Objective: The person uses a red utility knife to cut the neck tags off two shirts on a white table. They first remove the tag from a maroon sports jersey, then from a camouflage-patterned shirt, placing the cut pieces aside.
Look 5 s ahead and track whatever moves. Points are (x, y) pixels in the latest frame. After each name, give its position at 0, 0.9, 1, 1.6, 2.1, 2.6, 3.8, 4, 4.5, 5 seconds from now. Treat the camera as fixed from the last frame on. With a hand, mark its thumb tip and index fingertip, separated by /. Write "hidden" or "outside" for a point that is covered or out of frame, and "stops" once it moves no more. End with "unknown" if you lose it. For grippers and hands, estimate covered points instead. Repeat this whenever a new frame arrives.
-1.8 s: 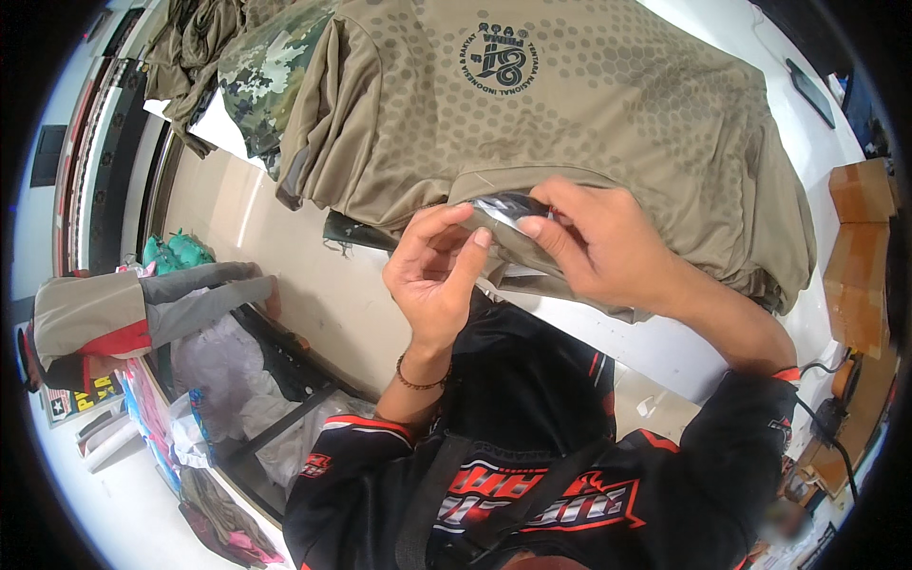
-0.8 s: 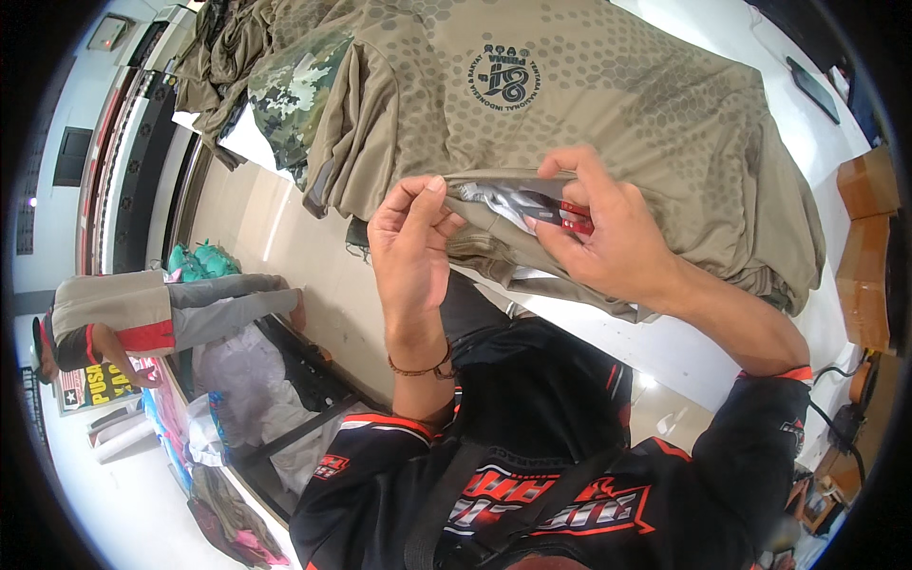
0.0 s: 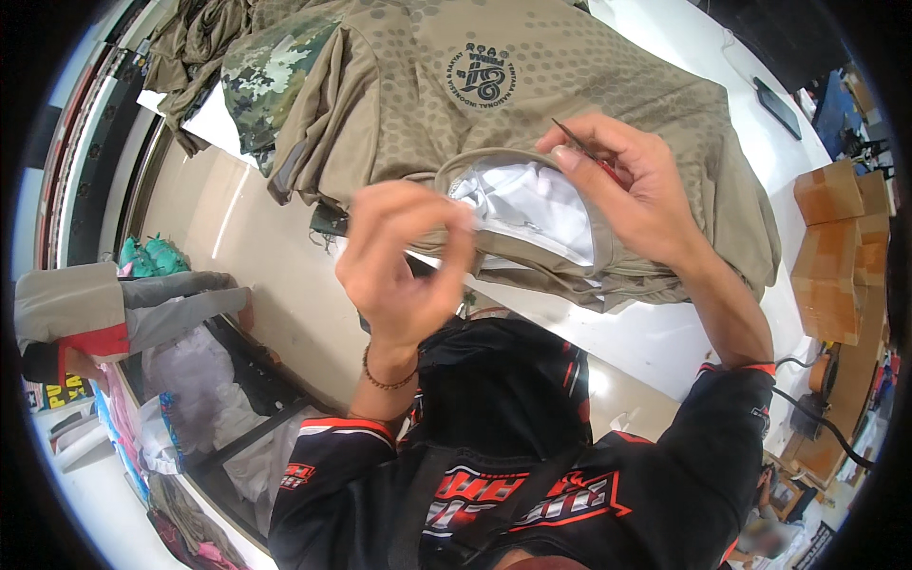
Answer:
red-handled thread snips: (598, 160) (578, 221) (578, 220) (560, 234) (519, 231) (511, 230) (650, 221) (646, 228) (668, 213) (652, 172)
left hand: (461, 206)/(452, 195) (495, 233)/(496, 220) (505, 241)/(507, 227) (471, 209)/(473, 216) (478, 211)/(473, 209) (474, 212)/(470, 209) (465, 210)/(465, 189) (447, 234)/(446, 215) (444, 215)/(434, 173) (438, 135)/(445, 151)
right hand: (565, 155)/(550, 151) (559, 233)/(555, 212) (559, 233)/(555, 212) (547, 249)/(551, 232) (526, 250)/(545, 233) (523, 246)/(539, 235) (636, 224)/(649, 214) (638, 235)/(652, 223) (642, 206)/(650, 208) (646, 195)/(634, 184)

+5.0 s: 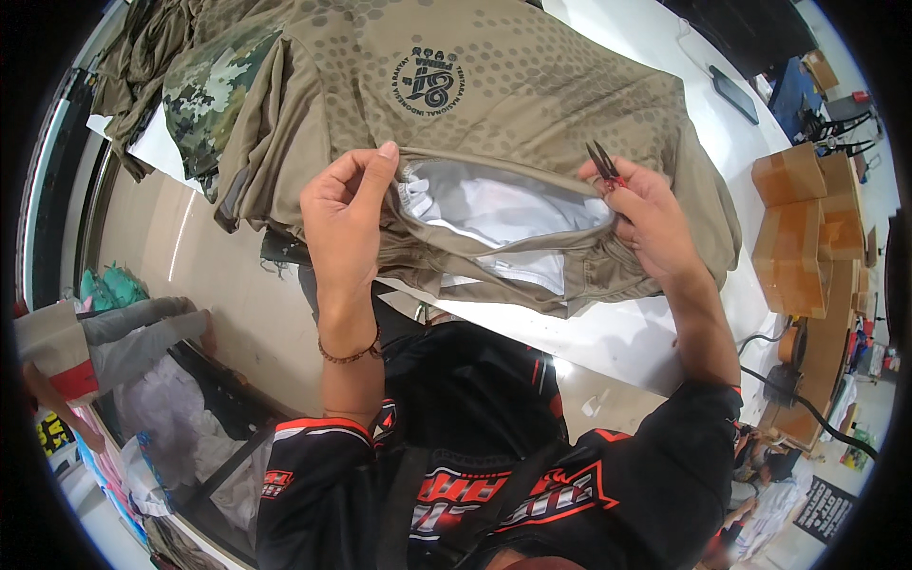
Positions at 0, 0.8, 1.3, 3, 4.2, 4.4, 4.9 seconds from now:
red-handled thread snips: (608, 171) (615, 259) hidden (685, 234) (579, 208) (547, 238) (535, 266)
khaki shirt with orange neck print: (513, 289) (513, 289) (513, 289) (513, 289) (527, 251) (515, 247) (527, 216)
left hand: (386, 149)/(394, 165) (373, 153)/(385, 154) (393, 176)/(399, 180) (389, 193)/(394, 142) (455, 255)/(472, 230) (451, 278)/(458, 257) (473, 290)/(472, 266)
right hand: (604, 195)/(590, 184) (559, 237)/(611, 261) (589, 228)/(610, 238) (645, 215)/(677, 238) (545, 225)/(557, 199) (515, 260)/(523, 233) (516, 290)/(525, 260)

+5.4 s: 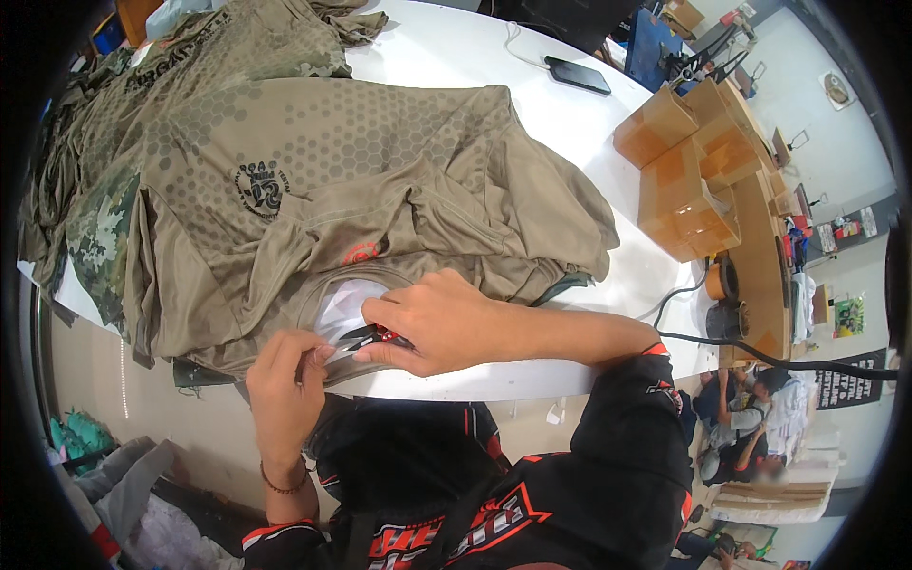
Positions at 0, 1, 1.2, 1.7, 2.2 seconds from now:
red-handled thread snips: (376, 336) (370, 341) (374, 342) (384, 345) (356, 352)
left hand: (325, 350)/(321, 347) (314, 357)/(318, 360) (313, 359)/(317, 367) (349, 381)/(342, 386) (359, 379)/(353, 381)
right hand: (369, 361)/(389, 326) (366, 366)/(382, 333) (364, 365)/(379, 335) (377, 365)/(381, 341) (367, 359)/(385, 344)

